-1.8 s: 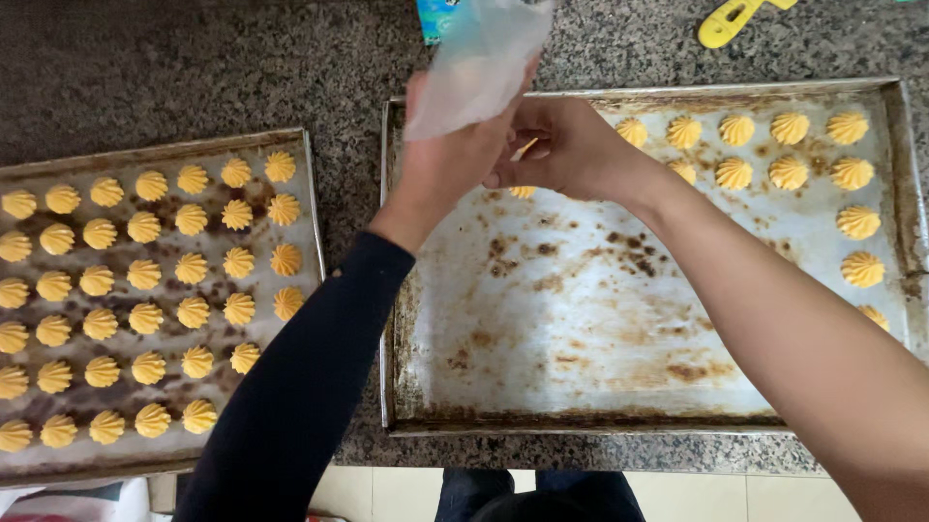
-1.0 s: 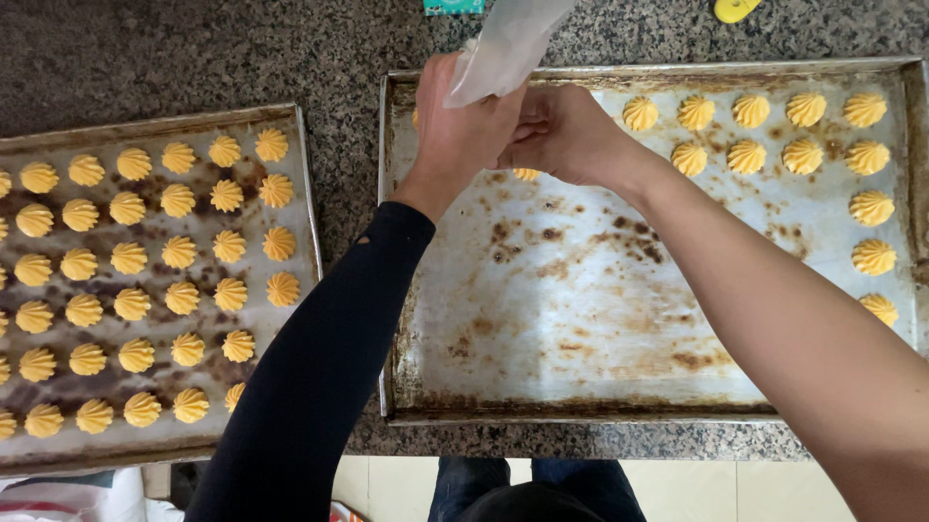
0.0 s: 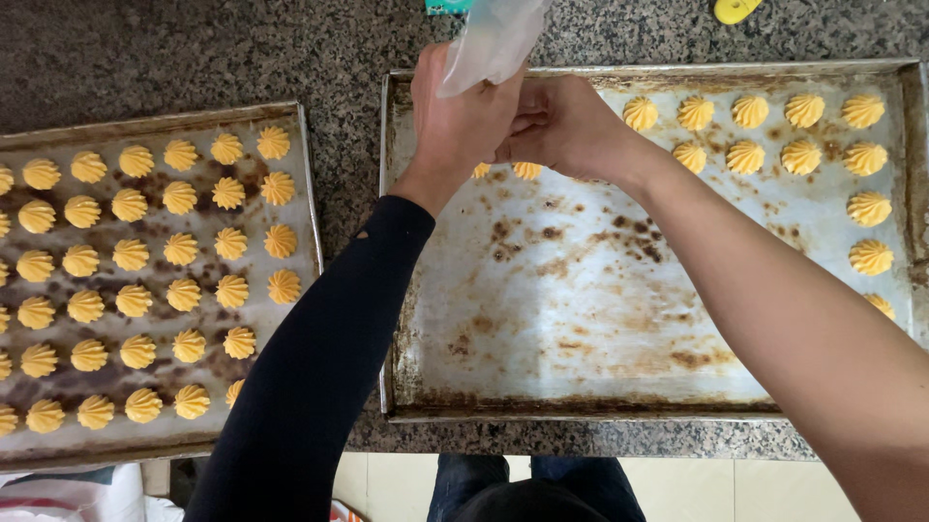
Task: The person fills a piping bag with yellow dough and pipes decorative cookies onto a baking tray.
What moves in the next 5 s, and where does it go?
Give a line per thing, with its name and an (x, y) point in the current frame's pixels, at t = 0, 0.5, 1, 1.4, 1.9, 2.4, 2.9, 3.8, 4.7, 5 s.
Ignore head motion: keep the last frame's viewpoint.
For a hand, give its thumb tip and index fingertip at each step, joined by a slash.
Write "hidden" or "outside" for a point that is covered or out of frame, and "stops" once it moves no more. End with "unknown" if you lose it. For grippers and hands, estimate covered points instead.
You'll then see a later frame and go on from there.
clear plastic piping bag with yellow dough: (488, 51) (480, 41) (355, 26) (405, 49) (418, 53) (419, 49) (421, 43) (872, 152) outside outside
left hand: (522, 52)/(505, 59) (524, 37)/(509, 56) outside/(444, 51) (457, 25)/(451, 25) (465, 39)/(458, 35) (462, 34)/(455, 22) (465, 40)/(456, 28) (746, 298)/(808, 255) outside outside
right hand: (494, 151)/(483, 124) (492, 148)/(483, 119) (429, 142)/(422, 101) (440, 149)/(435, 121) (446, 153)/(440, 129) (442, 147)/(434, 119) (442, 146)/(439, 118) outside unknown

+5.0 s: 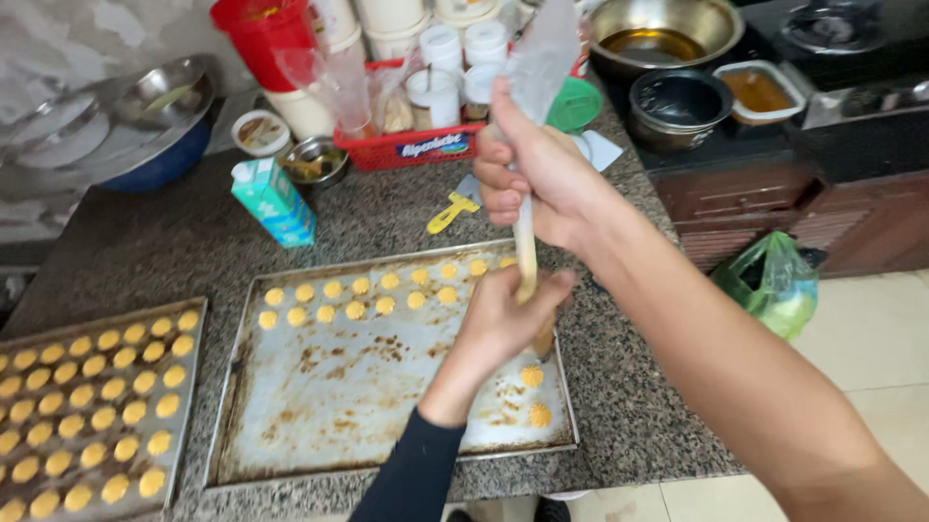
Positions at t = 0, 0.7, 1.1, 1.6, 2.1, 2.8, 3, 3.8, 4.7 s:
clear plastic piping bag with yellow dough: (524, 232) (445, 269) (402, 271) (463, 262) (490, 268) (499, 264) (499, 264) (498, 264) (449, 271)
left hand: (557, 281)/(554, 297) (468, 295)/(469, 221) (439, 257)/(448, 266) (490, 259)/(491, 267) (509, 271)/(506, 271) (516, 269)/(508, 274) (515, 269)/(509, 274) (514, 267)/(509, 273) (478, 267)/(481, 273)
right hand: (506, 88)/(518, 163) (467, 248)/(469, 248) (460, 300)/(469, 273) (484, 329)/(484, 313) (497, 337)/(497, 321) (501, 334)/(502, 320) (498, 333)/(499, 319) (497, 331)/(497, 316) (469, 341)/(472, 327)

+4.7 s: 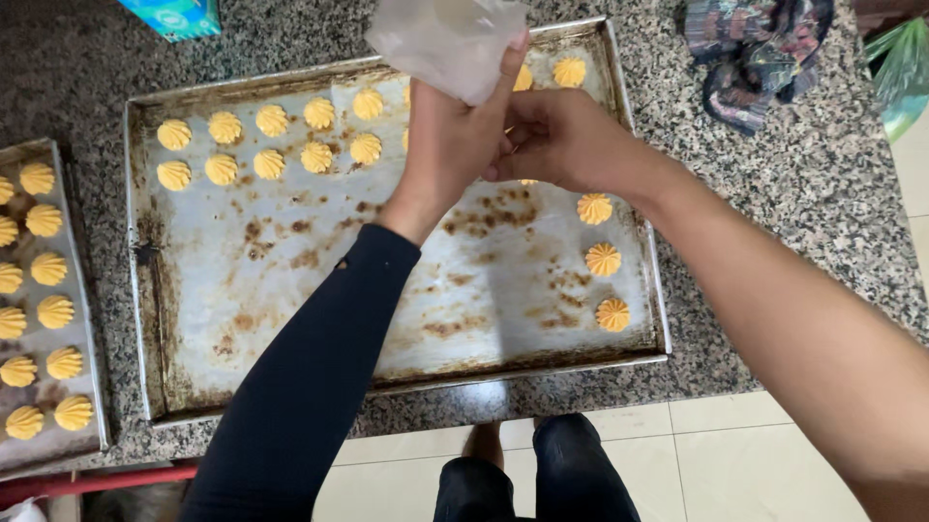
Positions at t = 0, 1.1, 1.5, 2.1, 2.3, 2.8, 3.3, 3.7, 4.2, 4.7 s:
clear plastic piping bag with yellow dough: (459, 55) (490, 54) (489, 54) (462, 41) (393, 70) (399, 66) (433, 69) stops
left hand: (518, 47)/(515, 57) (534, 57)/(525, 55) (531, 55)/(520, 61) (515, 38)/(509, 36) (442, 38)/(455, 61) (444, 75)/(450, 94) (459, 83)/(453, 91) (456, 82)/(448, 88) stops
right hand: (492, 174)/(494, 149) (499, 163)/(492, 135) (495, 165)/(493, 140) (487, 157)/(483, 134) (451, 148)/(449, 123) (438, 181)/(435, 159) stops

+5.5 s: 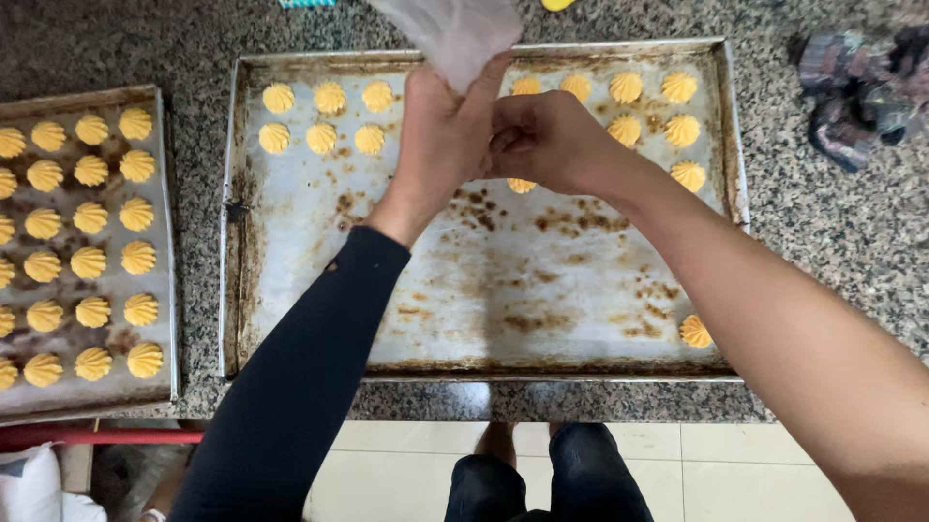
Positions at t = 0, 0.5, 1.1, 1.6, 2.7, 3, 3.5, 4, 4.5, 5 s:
clear plastic piping bag with yellow dough: (456, 41) (497, 55) (506, 56) (509, 59) outside outside (553, 30) (252, 4) (163, 69) (287, 111)
left hand: (502, 57)/(510, 73) (525, 70)/(520, 67) (530, 71)/(526, 66) (532, 75)/(525, 75) (618, 107)/outside (601, 159)/(612, 115) (550, 122)/(569, 151) (286, 141)/(339, 190) (104, 121)/(289, 165) (344, 94)/(321, 46)
right hand: (485, 164)/(478, 150) (498, 170)/(492, 148) (493, 168)/(491, 148) (493, 168)/(495, 149) outside unknown

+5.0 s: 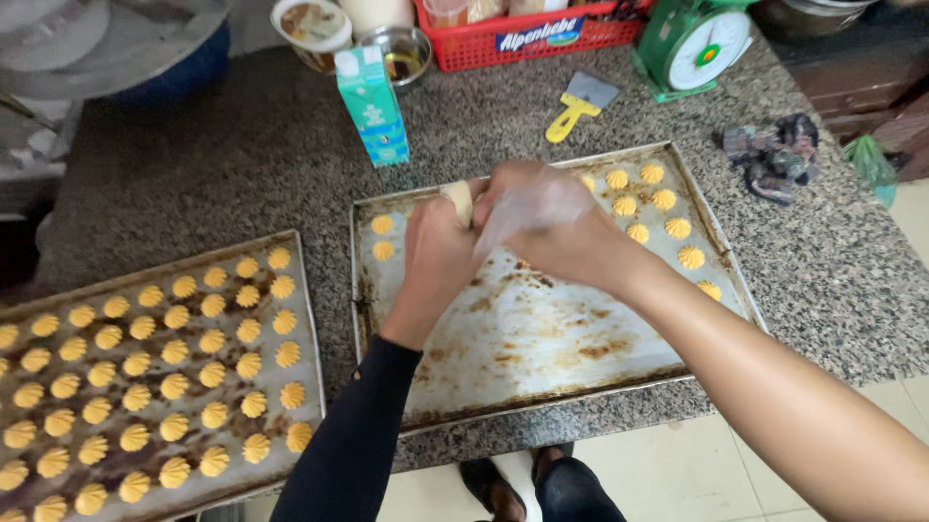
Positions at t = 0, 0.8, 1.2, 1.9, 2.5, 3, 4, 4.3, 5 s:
clear plastic piping bag with yellow dough: (486, 215) (474, 173) (476, 183) (480, 185) (480, 185) (482, 184) (432, 195) (446, 197) (444, 200)
left hand: (505, 204)/(493, 181) (525, 159)/(520, 195) (523, 171)/(519, 202) (523, 168)/(515, 202) (523, 168)/(515, 198) (524, 169)/(516, 199) (476, 179)/(482, 193) (483, 184)/(486, 198) (483, 182)/(487, 204)
right hand: (486, 227)/(488, 209) (517, 248)/(519, 239) (513, 251)/(516, 241) (513, 252)/(514, 242) (511, 252)/(511, 242) (513, 250)/(512, 242) (479, 258)/(482, 252) stops

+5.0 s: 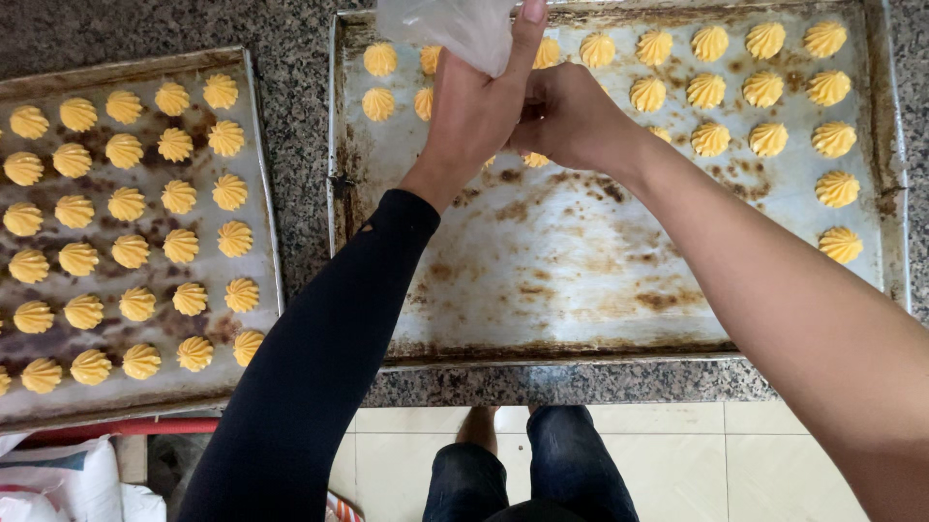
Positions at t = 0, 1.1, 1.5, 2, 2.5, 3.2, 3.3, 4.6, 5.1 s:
clear plastic piping bag with yellow dough: (462, 32) outside (391, 12) (407, 18) (408, 22) (407, 22) (406, 21) (363, 27) (365, 27)
left hand: (536, 13)/(531, 51) outside/(473, 71) (452, 11)/(462, 72) (465, 23)/(448, 108) (464, 21)/(444, 110) (462, 19)/(446, 101) (462, 17)/(447, 100) (390, 24)/(397, 84) (392, 21)/(394, 93)
right hand: (505, 138)/(502, 126) (462, 119)/(496, 114) (452, 141)/(455, 131) (460, 137)/(458, 131) (459, 137)/(461, 131) (460, 135)/(453, 123) (459, 135)/(452, 123) (408, 142)/(411, 130) (408, 140)/(406, 127)

